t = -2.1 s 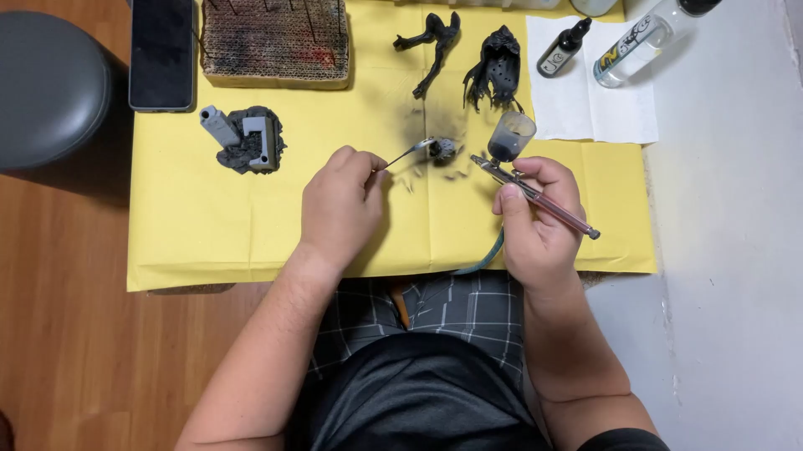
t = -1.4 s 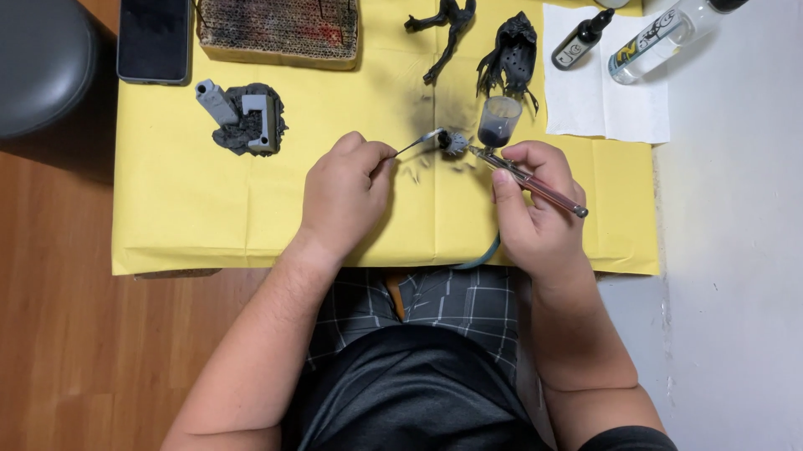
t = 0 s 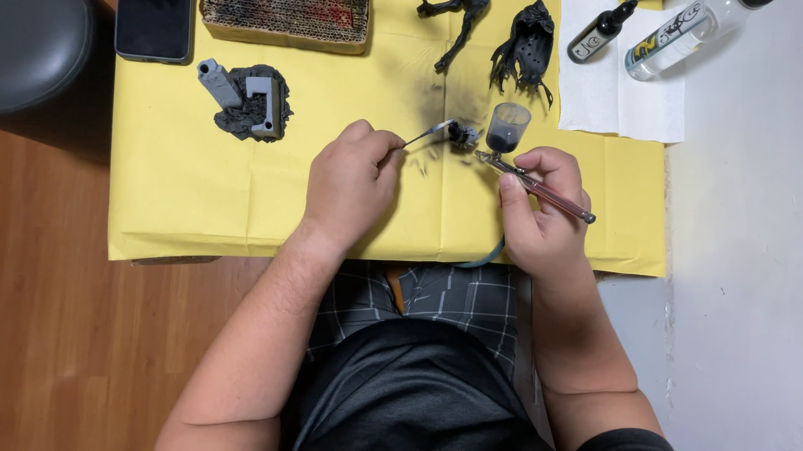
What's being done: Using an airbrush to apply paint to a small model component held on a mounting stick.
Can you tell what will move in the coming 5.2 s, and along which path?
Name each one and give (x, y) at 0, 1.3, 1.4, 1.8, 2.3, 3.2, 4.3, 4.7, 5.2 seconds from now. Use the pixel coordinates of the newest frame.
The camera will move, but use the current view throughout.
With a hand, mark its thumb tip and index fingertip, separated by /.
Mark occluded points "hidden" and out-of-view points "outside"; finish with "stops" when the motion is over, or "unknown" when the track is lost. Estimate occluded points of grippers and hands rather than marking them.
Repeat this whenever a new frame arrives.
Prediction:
airbrush with red handle and clear paint cup: (522, 179) (529, 181) (538, 181) (542, 174) (539, 172) (539, 175) (507, 171) (503, 173) (495, 175)
left hand: (393, 151)/(399, 150) (395, 151)/(399, 150) (395, 153)/(399, 150) (396, 153)/(400, 150) (396, 152)/(400, 150) (395, 153)/(401, 150) (385, 159)/(392, 163) (381, 160)/(390, 164) (379, 163)/(390, 164)
right hand: (519, 170)/(525, 162) (525, 171)/(531, 163) (529, 172)/(538, 159) (533, 163)/(535, 146) (536, 162)/(542, 151) (537, 166)/(541, 156) (502, 164)/(503, 154) (498, 168)/(505, 159) (490, 171)/(498, 162)

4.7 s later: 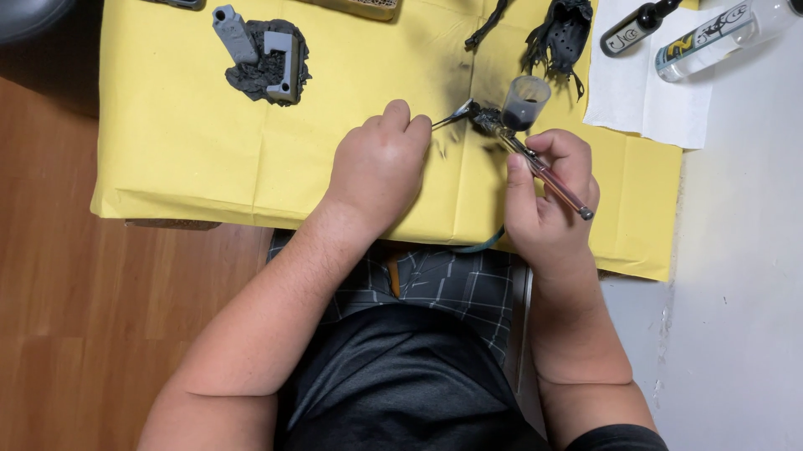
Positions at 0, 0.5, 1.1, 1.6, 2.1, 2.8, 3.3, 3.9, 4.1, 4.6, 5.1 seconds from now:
airbrush with red handle and clear paint cup: (532, 162) (523, 163) (532, 167) (534, 168) (557, 167) (558, 159) (557, 154) (561, 152) (567, 151) (560, 145) (555, 152)
right hand: (527, 156)/(536, 147) (519, 158)/(529, 150) (529, 159)/(537, 151) (534, 163)/(543, 156) (556, 162)/(566, 149) (554, 156)/(563, 145) (551, 149)/(563, 130) (555, 146)/(564, 132) (562, 143)/(573, 129) (553, 141)/(563, 129) (547, 143)/(556, 131)

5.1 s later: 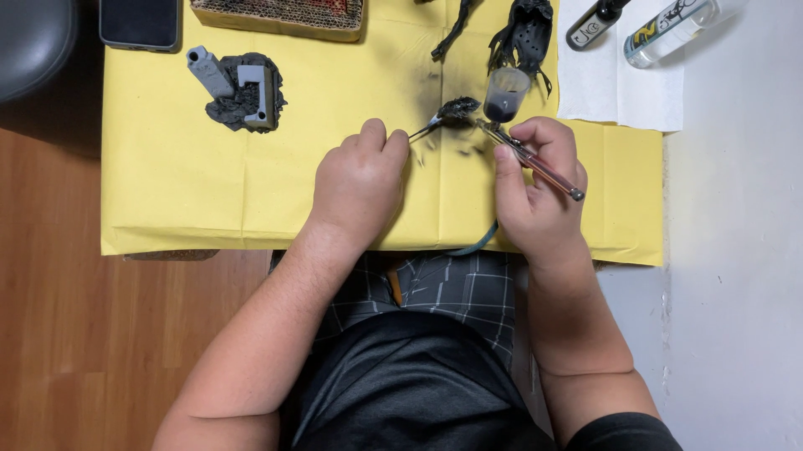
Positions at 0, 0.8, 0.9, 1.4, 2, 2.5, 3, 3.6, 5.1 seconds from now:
airbrush with red handle and clear paint cup: (521, 152) (536, 152) (540, 149) (534, 145) (540, 145) (542, 144) (535, 146) stops
left hand: (382, 152)/(391, 146) (386, 157)/(399, 150) (387, 159)/(399, 152) (388, 159)/(401, 154) (387, 158)/(400, 154) (389, 158)/(404, 155) (391, 158)/(405, 157) (394, 158)/(405, 157) (397, 162)/(407, 157)
right hand: (512, 144)/(520, 132) (531, 142)/(536, 131) (537, 139)/(543, 127) (532, 137)/(538, 126) (536, 135)/(543, 126) (538, 135)/(544, 115) (529, 136)/(536, 124) (530, 135)/(537, 125) (531, 139)/(538, 119)

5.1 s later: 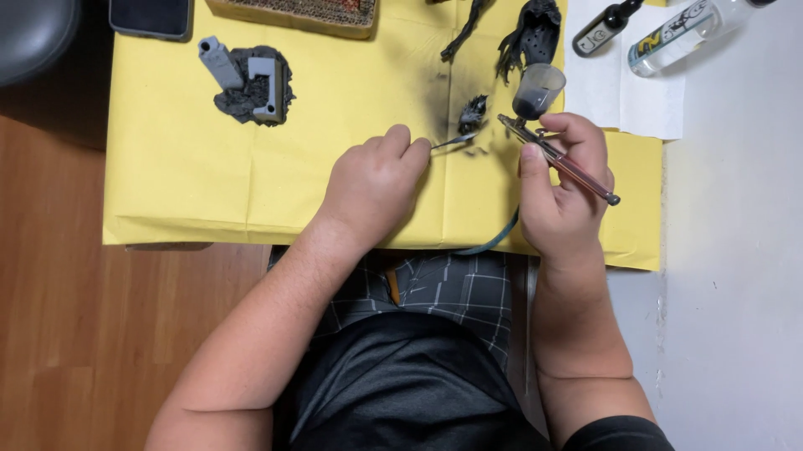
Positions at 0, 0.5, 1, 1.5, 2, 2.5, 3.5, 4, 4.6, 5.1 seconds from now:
airbrush with red handle and clear paint cup: (545, 149) (533, 154) (528, 158) (534, 158) (540, 157) (542, 155) (545, 155) (548, 155) (543, 154) (565, 153)
small dark model part on a mounting stick: (472, 116) (473, 122) (473, 122) (473, 120) (473, 120) (473, 119) (480, 116) (481, 115) (480, 116) (487, 109)
left hand: (405, 160)/(414, 156) (406, 164)/(417, 159) (407, 163)/(418, 159) (408, 162)/(419, 156) (405, 161)/(419, 153) (404, 161)/(419, 152) (427, 160)/(438, 171) (427, 160)/(436, 169) (427, 160)/(435, 171) (430, 153)/(436, 161)
right hand: (540, 141)/(548, 121) (527, 148)/(533, 137) (522, 150)/(529, 140) (530, 149)/(538, 140) (537, 148)/(545, 139) (542, 147)/(548, 138) (538, 150)/(546, 135) (537, 149)/(546, 137) (534, 148)/(542, 135) (556, 145)/(561, 125)

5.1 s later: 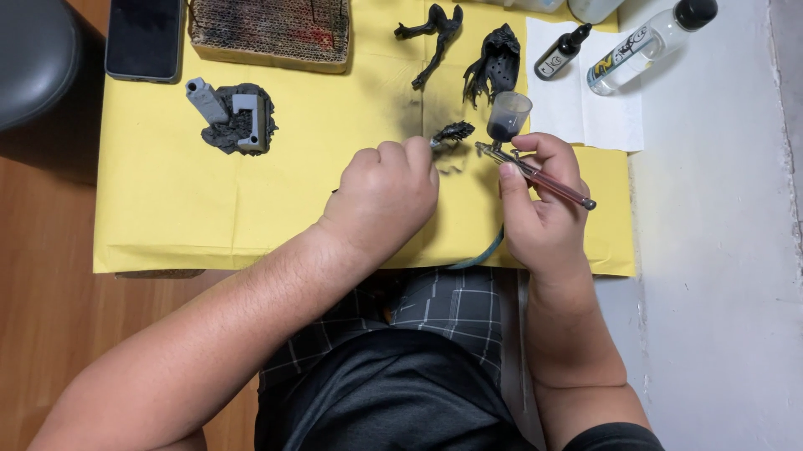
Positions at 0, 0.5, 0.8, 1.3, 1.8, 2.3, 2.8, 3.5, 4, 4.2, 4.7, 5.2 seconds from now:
airbrush with red handle and clear paint cup: (523, 169) (520, 167) (519, 164) (516, 163) (521, 170) (518, 172) (498, 178) (482, 178) (510, 176) (512, 180) (496, 182) (493, 179)
small dark model part on a mounting stick: (450, 133) (450, 135) (449, 136) (452, 140) (452, 140) (450, 142) (445, 138) (439, 146) (444, 133) (440, 138) (439, 146) (440, 147)
left hand: (400, 174)/(407, 182) (395, 169)/(401, 180) (396, 170)/(403, 181) (397, 172)/(406, 182) (399, 173)/(406, 183) (396, 174)/(406, 183) (395, 175)/(407, 180) (400, 179)/(411, 183) (378, 170)/(385, 177) (375, 172)/(381, 169) (374, 175)/(386, 172) (377, 175)/(387, 172)
right hand: (515, 162)/(517, 144) (513, 161)/(516, 149) (513, 159)/(519, 146) (509, 155)/(515, 144) (514, 165)/(520, 155) (512, 166)/(517, 154) (489, 171)/(489, 153) (474, 174)/(479, 165) (503, 170)/(506, 152) (503, 171)/(506, 153) (488, 177)/(492, 167) (481, 179)/(490, 168)

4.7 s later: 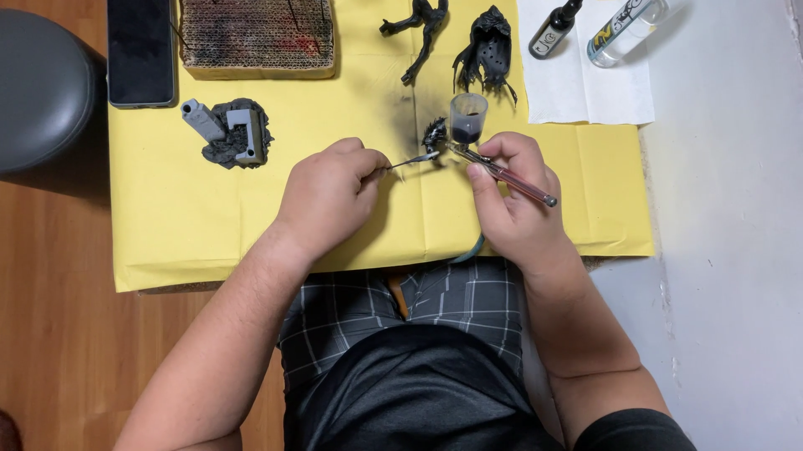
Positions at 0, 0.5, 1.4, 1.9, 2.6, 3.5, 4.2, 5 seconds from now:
airbrush with red handle and clear paint cup: (492, 169) (489, 167) (517, 158) (519, 158) (507, 171) (498, 179) stops
small dark model part on a mounting stick: (434, 138) (435, 139) (437, 148) (436, 147) (438, 151) stops
right hand: (484, 165)/(486, 154) (477, 168)/(485, 155) (507, 151)/(507, 133) (510, 153)/(513, 137) (499, 170)/(503, 159) (489, 174)/(492, 165) (485, 178)/(490, 164) (491, 175)/(493, 162)

